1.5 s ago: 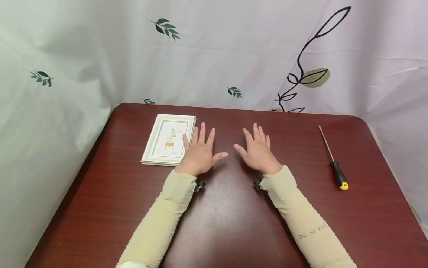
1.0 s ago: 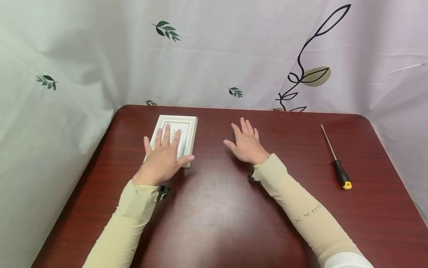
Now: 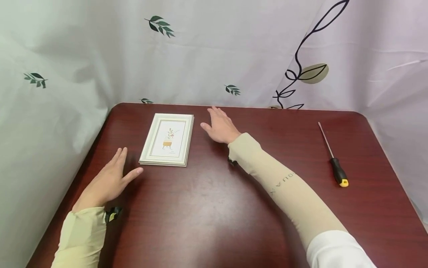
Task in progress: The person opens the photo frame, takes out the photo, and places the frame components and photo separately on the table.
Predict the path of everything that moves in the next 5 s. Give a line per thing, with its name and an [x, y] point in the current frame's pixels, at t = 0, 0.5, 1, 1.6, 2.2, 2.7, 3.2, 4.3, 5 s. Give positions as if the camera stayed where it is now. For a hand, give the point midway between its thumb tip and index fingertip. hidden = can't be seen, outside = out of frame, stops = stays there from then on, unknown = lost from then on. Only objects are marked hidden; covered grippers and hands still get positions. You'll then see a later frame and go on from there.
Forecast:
white photo frame: [167, 139] [167, 139] [167, 139] [167, 139] [168, 140] [167, 139] [169, 139] [176, 138] [189, 139]
left hand: [128, 159] [133, 166] [136, 163] [143, 161] [143, 158] [140, 159] [142, 159] [148, 159] [162, 161]
right hand: [202, 115] [191, 110] [183, 114] [182, 118] [181, 119] [179, 118] [182, 119] [190, 117] [205, 119]

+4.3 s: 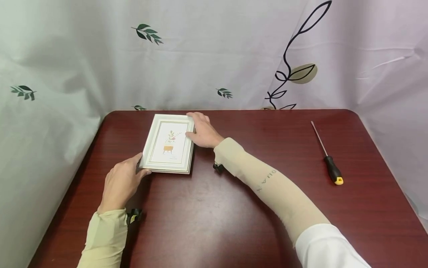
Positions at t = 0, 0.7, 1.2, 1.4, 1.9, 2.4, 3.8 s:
white photo frame: [169, 143] [182, 144] [194, 146] [198, 147] [204, 146] [203, 145] [213, 142]
left hand: [141, 165] [155, 167] [167, 165] [171, 165] [176, 164] [174, 161] [184, 153]
right hand: [183, 121] [197, 123] [211, 124] [215, 124] [222, 124] [226, 124] [232, 123]

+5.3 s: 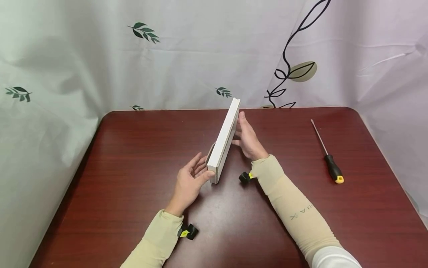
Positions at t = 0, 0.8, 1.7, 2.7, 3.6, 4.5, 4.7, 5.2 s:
white photo frame: [223, 139] [227, 140] [226, 142] [223, 143] [226, 147] [228, 150] stops
left hand: [204, 162] [209, 165] [210, 168] [205, 168] stops
right hand: [234, 114] [236, 111] [236, 111] [242, 106] [244, 113] [244, 121] [245, 123] [245, 126]

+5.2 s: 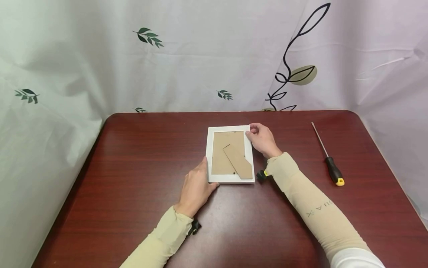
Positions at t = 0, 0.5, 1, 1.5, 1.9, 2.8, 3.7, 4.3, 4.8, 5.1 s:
black and yellow screwdriver: [328, 157] [328, 157] [328, 157] [328, 157] [328, 157] [328, 157] [326, 159] [308, 160] [286, 163] [273, 168]
left hand: [208, 171] [209, 172] [209, 172] [212, 166] [214, 158] stops
right hand: [247, 128] [246, 131] [248, 130] [274, 136] [302, 145] [332, 160] [331, 164] [314, 164] [288, 168] [276, 173]

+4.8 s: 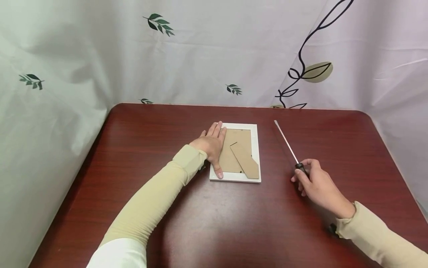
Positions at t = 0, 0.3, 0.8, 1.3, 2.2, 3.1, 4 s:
black and yellow screwdriver: [298, 163] [284, 167] [276, 164] [269, 165] stops
right hand: [298, 168] [285, 173] [275, 169] [268, 171] [265, 170] [263, 174] [263, 175]

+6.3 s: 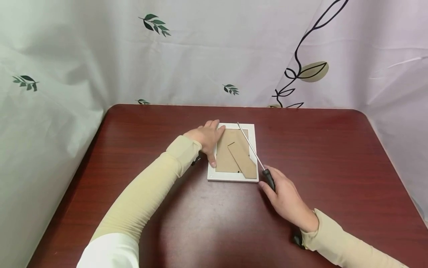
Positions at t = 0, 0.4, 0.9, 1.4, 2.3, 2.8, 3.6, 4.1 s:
black and yellow screwdriver: [263, 168] [254, 178] [252, 180] [253, 178] [256, 170] [256, 166] [257, 160] [258, 154]
left hand: [217, 146] [217, 140] [217, 140] [218, 140] [214, 142] [211, 144] [210, 158] [212, 162]
right hand: [259, 177] [252, 185] [250, 186] [252, 184] [255, 174] [256, 170] [258, 163] [259, 158]

